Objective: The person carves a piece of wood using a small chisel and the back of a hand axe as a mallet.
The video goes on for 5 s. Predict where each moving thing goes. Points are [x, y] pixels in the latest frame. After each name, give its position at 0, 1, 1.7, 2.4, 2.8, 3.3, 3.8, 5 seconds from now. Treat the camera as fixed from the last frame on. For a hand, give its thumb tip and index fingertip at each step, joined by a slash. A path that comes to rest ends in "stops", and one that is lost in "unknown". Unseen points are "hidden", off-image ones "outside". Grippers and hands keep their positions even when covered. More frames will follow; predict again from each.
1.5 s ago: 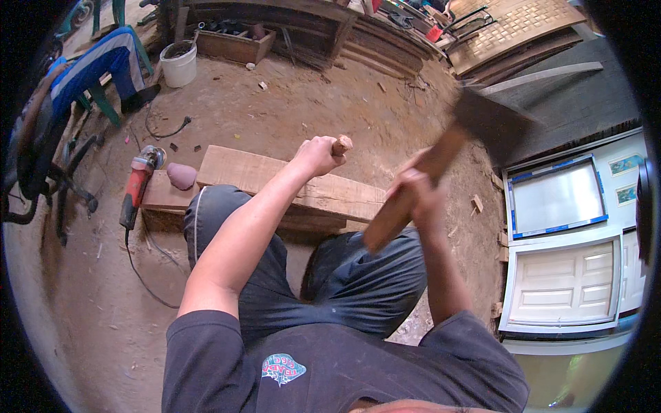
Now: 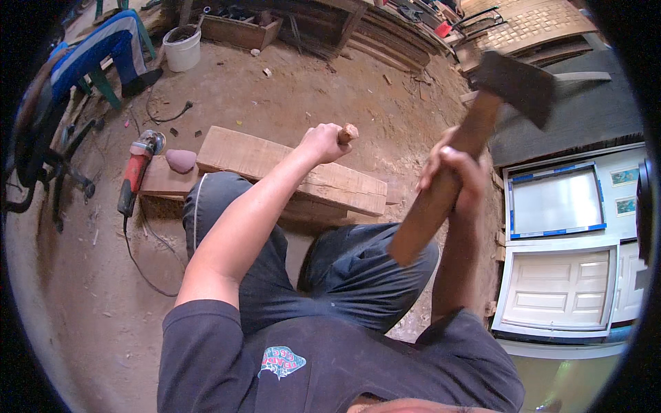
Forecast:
hand axe with wooden handle: [477, 126] [395, 173] [365, 203] [366, 204] [367, 203] [368, 202] [354, 206] [356, 207]
small wood-handled chisel: [342, 138] [340, 136] [347, 133] [342, 135] [343, 136] [341, 134] [336, 134] [314, 133]
left hand: [348, 146]/[339, 139] [348, 147]/[341, 138] [360, 144]/[348, 132] [355, 142]/[351, 127] [359, 143]/[353, 128] [352, 141]/[347, 125] [346, 135]/[340, 123] [318, 121]/[312, 108]
right hand: [448, 151]/[440, 143] [385, 199]/[388, 202] [354, 193]/[349, 201] [354, 193]/[351, 202] [359, 194]/[354, 201] [360, 193]/[355, 199] [346, 206]/[340, 214] [351, 187]/[343, 192]

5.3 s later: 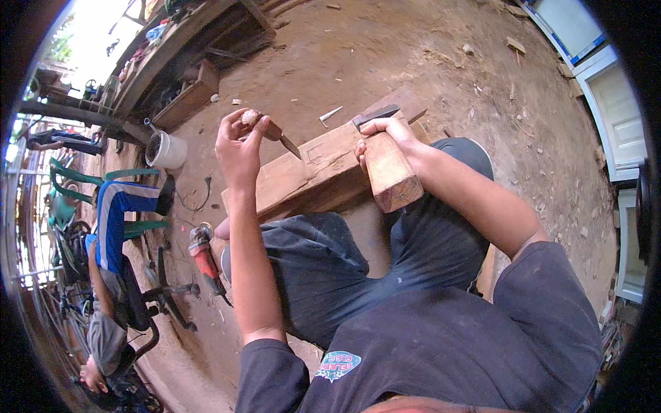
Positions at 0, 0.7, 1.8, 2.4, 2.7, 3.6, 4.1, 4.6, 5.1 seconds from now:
hand axe with wooden handle: [382, 150] [391, 143] [393, 145] [393, 144] [393, 145] [398, 141] stops
small wood-handled chisel: [274, 133] [298, 129] stops
left hand: [262, 121]/[249, 113] [290, 119]/[276, 111] [292, 120]/[278, 111] [291, 119]/[278, 111] [291, 120]/[278, 111] [291, 119]/[278, 110] [292, 118]/[279, 110] [293, 119]/[279, 112] [301, 120]/[288, 115]
right hand: [361, 130]/[357, 141] [373, 113]/[365, 127] [374, 112]/[365, 126] [374, 113]/[364, 126] [374, 113]/[365, 125] [377, 110]/[368, 119] stops

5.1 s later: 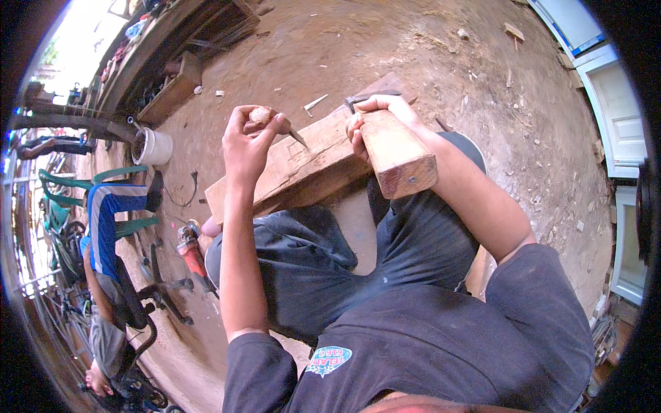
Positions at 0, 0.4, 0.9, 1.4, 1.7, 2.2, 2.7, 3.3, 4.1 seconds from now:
hand axe with wooden handle: [385, 136] [390, 137] [393, 140] [394, 141] [391, 142] [344, 132] [316, 134] [262, 13] [302, 46]
small wood-handled chisel: [282, 126] [281, 127] [279, 127] [280, 122] [280, 122] [282, 122] [284, 123] [295, 100] [295, 103]
left hand: [281, 116]/[267, 111] [284, 117]/[274, 116] [280, 115]/[272, 115] [276, 106]/[268, 108] [278, 107]/[270, 109] [287, 108]/[280, 112] [295, 110]/[284, 102] [307, 100]/[297, 94] [308, 102]/[298, 99]
right hand: [363, 103]/[356, 115] [357, 108]/[361, 118] [362, 105]/[359, 119] [364, 106]/[361, 119] [362, 111]/[359, 122] [346, 164]/[337, 154] [318, 169]/[322, 157] [260, 72]/[271, 58] [298, 104]/[311, 95]

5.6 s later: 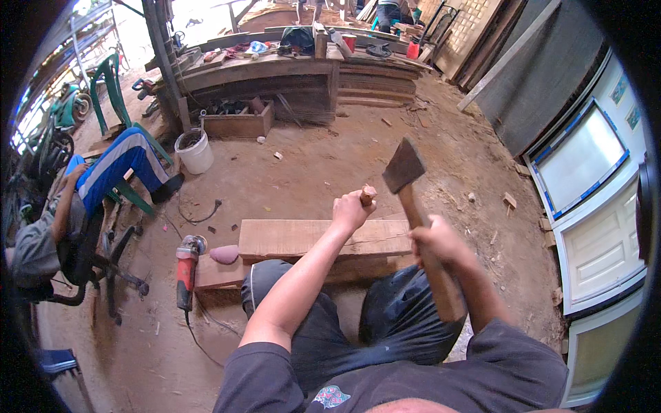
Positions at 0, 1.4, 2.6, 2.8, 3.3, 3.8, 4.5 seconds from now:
hand axe with wooden handle: [415, 215] [427, 197] [419, 216] [487, 165] [493, 169] [448, 202] [466, 154]
small wood-handled chisel: [365, 199] [368, 200] [380, 201] [380, 200] [382, 201] [383, 201] [372, 197]
left hand: [375, 203]/[367, 199] [376, 204]/[372, 201] [384, 206]/[377, 201] [384, 208]/[378, 203] [386, 207]/[380, 203] [386, 205]/[381, 203] [379, 200]/[372, 197]
right hand: [413, 230]/[416, 230] [420, 217]/[424, 213] [423, 227]/[426, 223] [473, 159]/[472, 148] [480, 178]/[481, 176] [443, 220]/[447, 216] [453, 183]/[457, 178]

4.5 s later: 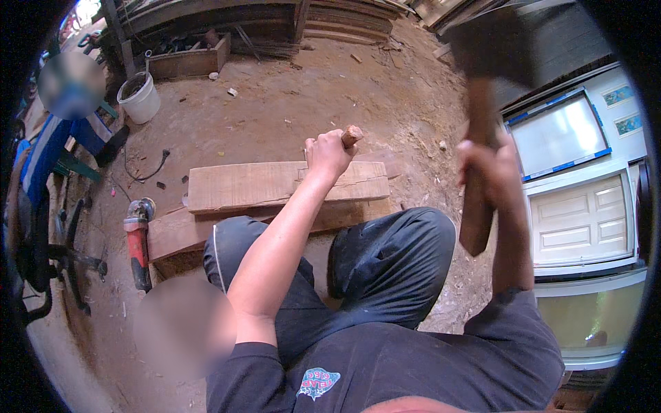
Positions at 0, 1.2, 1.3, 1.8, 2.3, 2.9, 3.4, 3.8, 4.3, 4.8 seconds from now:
hand axe with wooden handle: [482, 116] [420, 171] [420, 163] [407, 167] [404, 173] [389, 181] stops
small wood-handled chisel: [345, 141] [340, 140] [328, 135] [316, 140] [305, 134] [311, 145] [314, 149] [317, 149] stops
left hand: [353, 146]/[344, 142] [348, 143]/[342, 138] [342, 139]/[332, 135] [331, 128]/[316, 133] [320, 117]/[308, 122] [322, 137]/[316, 132] [319, 144]/[318, 129] [317, 150]/[323, 133] stops
right hand: [464, 146]/[465, 140] [408, 185]/[410, 194] [410, 161]/[409, 176] [396, 141]/[400, 146] [397, 147]/[398, 153] [379, 152]/[377, 158] stops

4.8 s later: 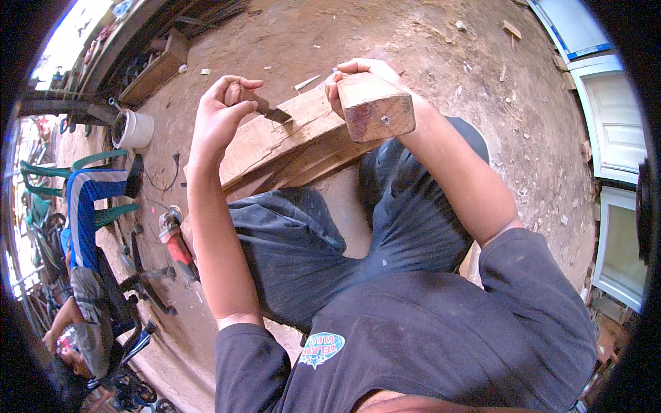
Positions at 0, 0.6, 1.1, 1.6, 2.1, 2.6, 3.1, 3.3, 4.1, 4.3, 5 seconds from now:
hand axe with wooden handle: [370, 99] [368, 100] [364, 99] [360, 99] [359, 100] [362, 100] [364, 99] [364, 100] [374, 98] [374, 105] [304, 125]
small wood-handled chisel: [258, 104] [258, 105] [258, 107] [259, 106] [260, 106] [258, 107] [259, 107] [258, 107] [262, 99] [265, 99] [273, 114]
left hand: [254, 104]/[254, 85] [253, 106]/[253, 87] [251, 108]/[252, 88] [251, 108]/[252, 88] [252, 107]/[253, 89] [251, 108]/[251, 88] [251, 107]/[251, 89] [252, 108]/[251, 88] [268, 86]/[265, 79] [274, 78]/[269, 82] [289, 74]/[276, 79]
right hand: [337, 65]/[337, 75] [337, 66]/[338, 74] [337, 66]/[336, 73] [336, 66]/[334, 72] [336, 67]/[332, 73] [335, 67]/[334, 73] [337, 67]/[338, 72] [336, 67]/[337, 73] [340, 66]/[341, 76] [339, 67]/[337, 78] [318, 153]/[307, 140]

